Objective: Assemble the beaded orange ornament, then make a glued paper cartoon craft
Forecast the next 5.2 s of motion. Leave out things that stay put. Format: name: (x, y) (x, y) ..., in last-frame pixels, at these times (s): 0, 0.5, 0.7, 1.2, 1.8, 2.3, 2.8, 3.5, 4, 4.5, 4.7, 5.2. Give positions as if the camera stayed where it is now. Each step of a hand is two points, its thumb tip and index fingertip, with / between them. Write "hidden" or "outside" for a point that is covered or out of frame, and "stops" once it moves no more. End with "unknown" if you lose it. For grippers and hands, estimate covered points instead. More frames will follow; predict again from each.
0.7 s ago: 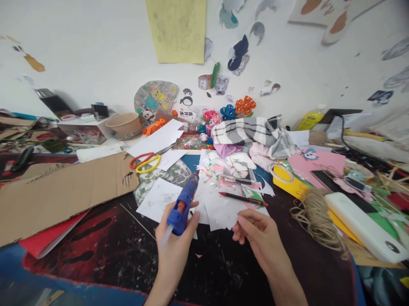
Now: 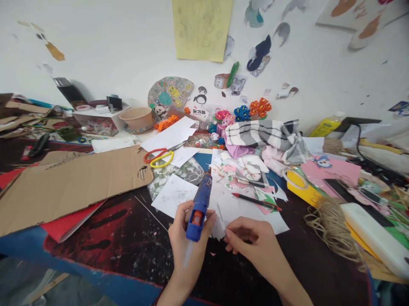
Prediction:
blue hot glue gun: (200, 207) (196, 196) (195, 196) (210, 202) (203, 191) (211, 186) stops
cartoon character paper cutout: (219, 226) (227, 217) (233, 201) (235, 181) (250, 172) (236, 174) (234, 176) (235, 177) stops
left hand: (213, 213)/(201, 208) (218, 212)/(203, 205) (210, 208)/(201, 206) (216, 211)/(213, 207) (210, 205)/(206, 215) (217, 195)/(215, 193) (214, 196)/(210, 192) (215, 195)/(211, 189) (215, 196)/(211, 193) (214, 196)/(209, 199) stops
right hand: (223, 231)/(225, 237) (233, 224)/(236, 230) (241, 205)/(244, 211) (244, 182)/(243, 185) (260, 178)/(257, 178) (243, 176)/(242, 176) (241, 181)/(240, 182) (241, 181)/(240, 183) (242, 182)/(241, 183) stops

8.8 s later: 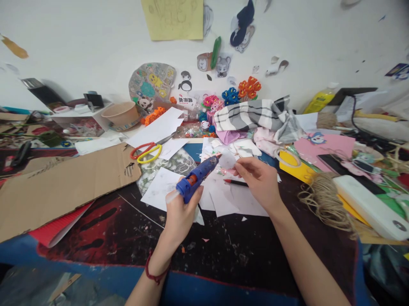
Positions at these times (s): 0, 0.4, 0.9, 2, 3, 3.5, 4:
blue hot glue gun: (197, 176) (196, 176) (194, 177) (200, 178) (204, 179) (207, 180) (208, 181)
left hand: (198, 186)/(197, 187) (197, 185)/(194, 189) (197, 186)/(193, 192) (202, 188)/(198, 191) (204, 189)/(199, 194) stops

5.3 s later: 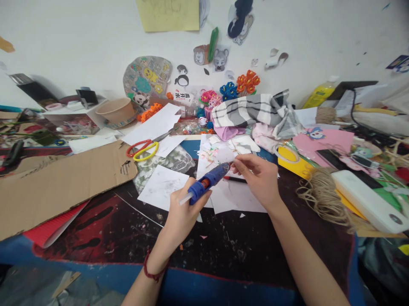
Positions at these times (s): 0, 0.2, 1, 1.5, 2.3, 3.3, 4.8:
blue hot glue gun: (209, 180) (209, 180) (208, 180) (206, 180) (203, 179) (202, 178) (195, 177)
cartoon character paper cutout: (226, 156) (228, 156) (233, 153) (233, 152) (231, 152) (233, 152) (230, 155)
left hand: (206, 191)/(196, 197) (206, 191)/(196, 198) (205, 190)/(198, 196) (204, 189)/(198, 194) (202, 188)/(196, 195) (201, 188)/(195, 196) (196, 185)/(191, 193)
right hand: (236, 162)/(234, 163) (236, 161)/(234, 162) (242, 158)/(241, 158) (242, 159)/(241, 160) (242, 159)/(241, 161) (243, 160)/(242, 161) (240, 162)/(240, 165)

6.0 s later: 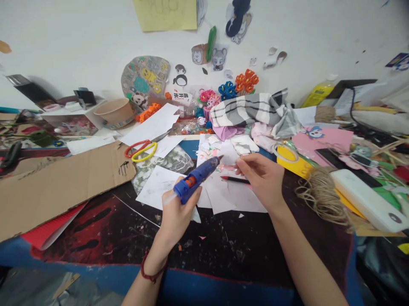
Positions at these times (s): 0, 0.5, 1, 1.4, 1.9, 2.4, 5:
blue hot glue gun: (197, 178) (192, 176) (196, 177) (195, 178) (203, 180) (201, 181) (165, 201)

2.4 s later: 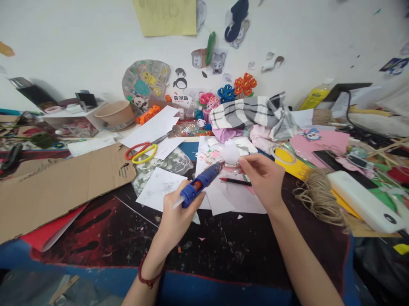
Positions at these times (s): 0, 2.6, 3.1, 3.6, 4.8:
blue hot glue gun: (201, 183) (164, 203) stops
cartoon character paper cutout: (230, 154) hidden hidden (214, 196) (223, 204)

